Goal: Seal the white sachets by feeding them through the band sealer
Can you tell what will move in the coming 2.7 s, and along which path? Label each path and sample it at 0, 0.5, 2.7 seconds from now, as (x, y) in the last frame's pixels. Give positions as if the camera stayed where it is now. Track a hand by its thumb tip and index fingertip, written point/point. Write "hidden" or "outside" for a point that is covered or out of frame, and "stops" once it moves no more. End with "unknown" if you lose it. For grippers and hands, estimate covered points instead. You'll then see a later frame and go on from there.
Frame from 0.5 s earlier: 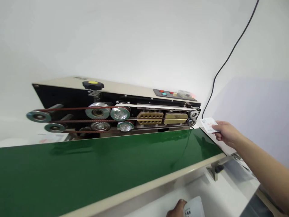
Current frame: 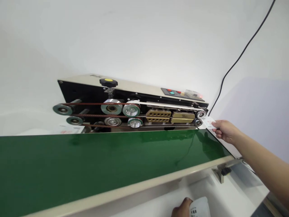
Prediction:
white sachet: (209, 123) (201, 124) (153, 124)
white sachet: hidden (201, 211) (205, 123)
right hand: (212, 124)/(213, 125) (205, 123)/(206, 124) (209, 123)/(208, 124)

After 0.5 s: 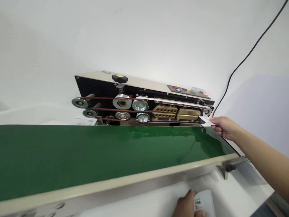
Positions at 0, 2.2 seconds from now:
white sachet: (206, 121) (158, 120)
white sachet: (204, 203) (210, 121)
left hand: (199, 214)/(198, 202) (203, 216)/(202, 208)

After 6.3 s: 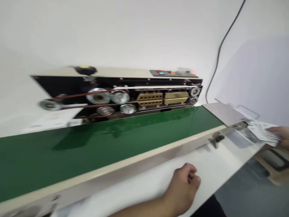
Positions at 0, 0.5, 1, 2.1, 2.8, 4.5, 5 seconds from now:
stack of white sachets: hidden hidden (262, 156) (200, 173) (197, 175) hidden (198, 167)
white sachet: hidden hidden hidden hidden (212, 172) (204, 99) (195, 101)

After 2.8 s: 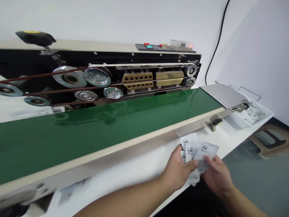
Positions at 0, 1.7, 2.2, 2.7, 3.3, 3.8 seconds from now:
stack of white sachets: (191, 158) hidden (194, 149) (194, 157) (197, 162) (196, 161)
white sachet: (206, 155) (202, 78) (192, 81) (185, 82) stops
right hand: (207, 155)/(201, 149) (209, 81)/(208, 77) (198, 82)/(197, 82) (212, 90)/(215, 84) (202, 144)/(201, 143) (204, 138)/(205, 142)

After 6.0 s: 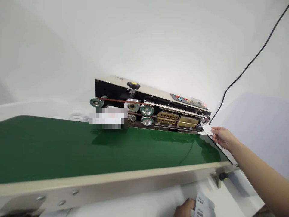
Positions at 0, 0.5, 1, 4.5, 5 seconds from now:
stack of white sachets: hidden (203, 208) outside hidden hidden
white sachet: (206, 130) (198, 131) stops
right hand: (212, 131)/(212, 128) (213, 134)/(214, 132) (213, 208)/(213, 210) (211, 131)/(212, 129) unknown

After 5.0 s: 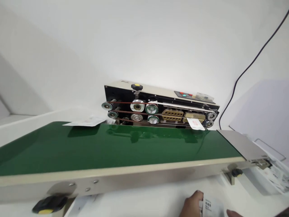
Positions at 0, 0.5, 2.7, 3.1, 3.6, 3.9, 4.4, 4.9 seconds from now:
stack of white sachets: hidden outside (206, 209) outside outside outside outside outside
white sachet: hidden hidden hidden hidden hidden hidden (233, 214) (256, 151)

